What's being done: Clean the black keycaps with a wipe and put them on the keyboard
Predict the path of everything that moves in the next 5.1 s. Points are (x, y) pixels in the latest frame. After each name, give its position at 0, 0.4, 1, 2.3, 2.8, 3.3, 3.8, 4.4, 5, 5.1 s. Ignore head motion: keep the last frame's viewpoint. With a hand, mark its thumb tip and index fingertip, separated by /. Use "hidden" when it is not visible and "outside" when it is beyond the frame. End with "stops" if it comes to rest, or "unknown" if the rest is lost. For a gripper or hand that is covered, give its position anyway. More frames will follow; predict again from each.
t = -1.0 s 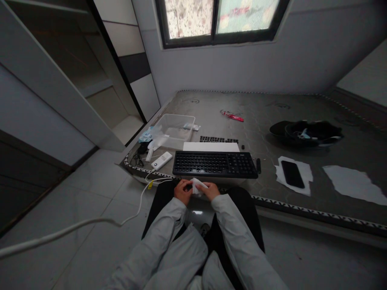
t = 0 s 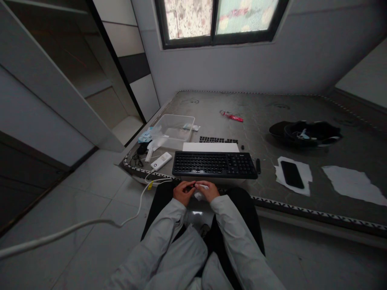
white wipe: (200, 193) (200, 193) (199, 188) (200, 187) (199, 187) (198, 187) (201, 191) (200, 184) (198, 185) (197, 184)
black keycap: (193, 184) (196, 182) (206, 177) hidden (230, 158) (232, 156) hidden hidden hidden hidden
left hand: (195, 188)/(195, 182) (197, 187)/(194, 180) (194, 185)/(194, 186) (191, 185)/(193, 186) (191, 185)/(192, 187) (190, 185)/(191, 187) (197, 185)/(196, 189) (195, 179)/(194, 184) (194, 177)/(194, 183) (192, 176)/(192, 182)
right hand: (196, 185)/(195, 185) (198, 183)/(198, 183) (205, 178)/(206, 178) unknown

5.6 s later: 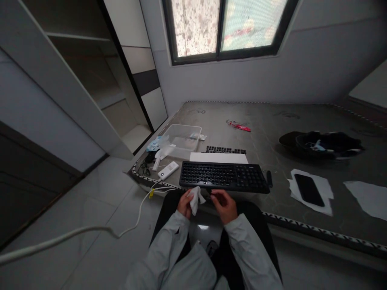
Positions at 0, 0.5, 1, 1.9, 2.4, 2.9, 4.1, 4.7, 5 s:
white wipe: (196, 199) (197, 202) (204, 200) (204, 203) stops
black keycap: (209, 192) (201, 200) (203, 200) (201, 199) (203, 199) (205, 198) (203, 200) hidden hidden
left hand: (194, 195)/(195, 189) (194, 197)/(196, 191) (202, 201)/(200, 197) (199, 197)/(201, 196) (201, 199)/(202, 199) (203, 200)/(204, 196) (201, 198)/(203, 198) (205, 204)/(204, 200) (205, 204)/(204, 200)
right hand: (212, 198)/(211, 196) (203, 204)/(203, 201) (204, 203)/(202, 198) (210, 196)/(206, 200) (204, 202)/(203, 198) (208, 198)/(205, 197) (206, 202)/(204, 200) (206, 203)/(207, 202) (207, 202)/(208, 203)

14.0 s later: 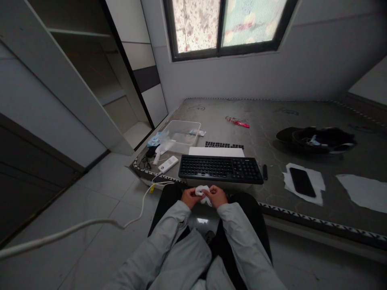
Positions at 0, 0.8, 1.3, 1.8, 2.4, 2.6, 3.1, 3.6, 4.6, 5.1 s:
white wipe: (203, 193) (201, 191) (199, 190) (198, 194) (200, 192) (200, 191) (200, 191) (201, 191) (196, 188) (196, 187)
black keycap: hidden (203, 190) (203, 188) (201, 188) (211, 181) (216, 178) (213, 179) (216, 181) (237, 167) (235, 167)
left hand: (205, 197)/(204, 190) (200, 190)/(201, 189) (200, 190)/(200, 189) (197, 187)/(198, 187) (195, 186)/(196, 185) (195, 185)/(196, 185) (195, 185)/(196, 187) (196, 185)/(197, 188) (191, 181)/(193, 185) (191, 181)/(193, 184)
right hand: (202, 190)/(208, 194) (206, 187)/(206, 185) (207, 186)/(205, 183) (202, 192)/(202, 186) (211, 184)/(211, 181) (216, 182)/(217, 179) (213, 184)/(214, 178) (216, 182)/(217, 181) (236, 168)/(240, 169) (237, 168)/(241, 169)

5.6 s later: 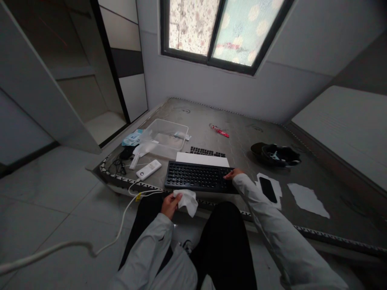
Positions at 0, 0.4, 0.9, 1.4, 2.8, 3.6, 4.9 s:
right hand: (225, 178)/(229, 178) (226, 178)/(224, 177) (224, 183)/(222, 177) (225, 182)/(222, 178) (226, 181)/(222, 175) (225, 180)/(220, 175) (221, 182)/(219, 175)

